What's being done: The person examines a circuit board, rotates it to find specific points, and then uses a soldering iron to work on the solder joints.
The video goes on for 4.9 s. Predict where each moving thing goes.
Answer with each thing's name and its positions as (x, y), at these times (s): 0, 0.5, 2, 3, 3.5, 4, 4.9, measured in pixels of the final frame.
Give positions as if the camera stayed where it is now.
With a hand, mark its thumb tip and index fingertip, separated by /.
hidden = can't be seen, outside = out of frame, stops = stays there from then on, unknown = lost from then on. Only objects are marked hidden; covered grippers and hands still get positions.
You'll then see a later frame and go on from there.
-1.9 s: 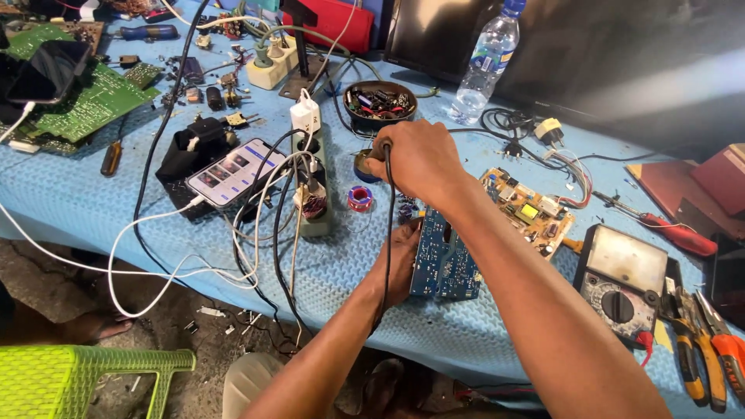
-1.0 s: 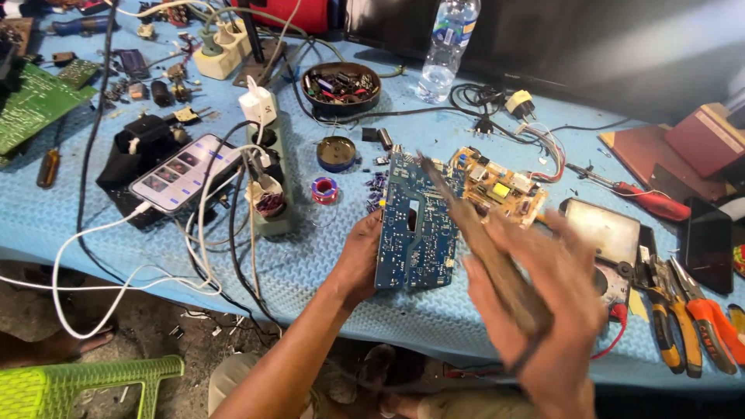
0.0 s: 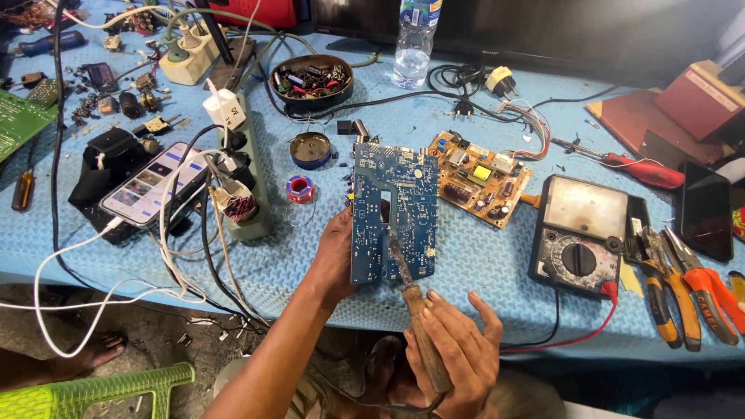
right hand: (409, 333)/(420, 317) (405, 326)/(409, 316) (412, 330)/(425, 316) (416, 328)/(427, 313) (415, 328)/(428, 312) (417, 329)/(429, 313) (421, 332)/(438, 314)

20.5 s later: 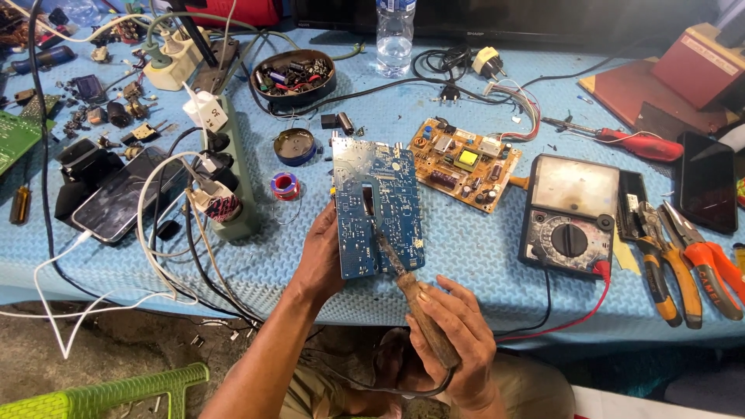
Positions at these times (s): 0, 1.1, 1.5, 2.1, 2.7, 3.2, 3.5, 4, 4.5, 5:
blue circuit board: (377, 207) (377, 208) (378, 207) (374, 203) (397, 192) (414, 193) (424, 189) (425, 188) (393, 209) (393, 233)
wooden-handled soldering iron: (414, 293) (416, 293) (423, 293) (420, 255) (466, 235) (483, 229) (492, 229) (492, 236) (465, 249) (480, 255)
small dark electronic component: hidden hidden hidden hidden (363, 192) (353, 201) (346, 207) (333, 217) hidden hidden
left hand: (357, 205)/(371, 195) (356, 205)/(371, 192) (352, 203)/(371, 184) (352, 199)/(370, 184) (359, 205)/(374, 187) (357, 204)/(347, 186) (362, 207)/(347, 188) (396, 230)/(404, 219) (346, 153)/(376, 171) (344, 241)/(317, 226)
right hand: (409, 324)/(421, 302) (411, 322)/(422, 301) (417, 320)/(429, 301) (381, 279)/(411, 262) (435, 247)/(466, 236) (456, 244)/(485, 229) (464, 245)/(491, 230) (461, 246)/(494, 233) (439, 268)/(464, 255) (459, 278)/(476, 262)

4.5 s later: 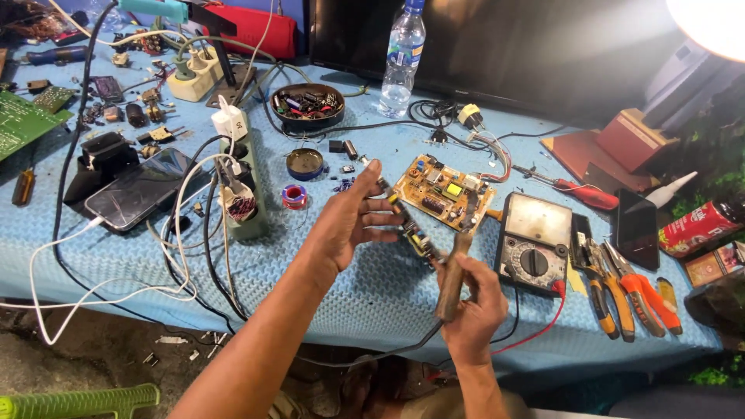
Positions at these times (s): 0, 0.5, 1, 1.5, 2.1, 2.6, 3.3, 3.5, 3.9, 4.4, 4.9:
blue circuit board: (404, 218) (398, 241) (399, 237) (401, 240) (397, 245) (398, 244) (398, 237) stops
wooden-handled soldering iron: (459, 256) (469, 263) (480, 303) (468, 301) (471, 294) (463, 273) (464, 264) (467, 265) (468, 303) (456, 322) (459, 326)
left hand: (377, 167)/(389, 188) (358, 243)/(326, 233) (371, 265)/(344, 243) (366, 256)/(363, 259) (357, 265)/(346, 251) (352, 237)/(342, 222) (352, 223)/(346, 213) (352, 220)/(345, 210) (352, 222)/(335, 206) (351, 222)/(349, 191) (363, 218)/(347, 194)
right hand: (435, 272)/(459, 260) (450, 283)/(466, 268) (469, 321)/(482, 306) (458, 318)/(468, 303) (461, 311)/(473, 291) (441, 289)/(459, 275) (441, 281)/(460, 262) (445, 282)/(467, 264) (460, 317)/(467, 303) (451, 337)/(459, 321) (455, 346)/(466, 327)

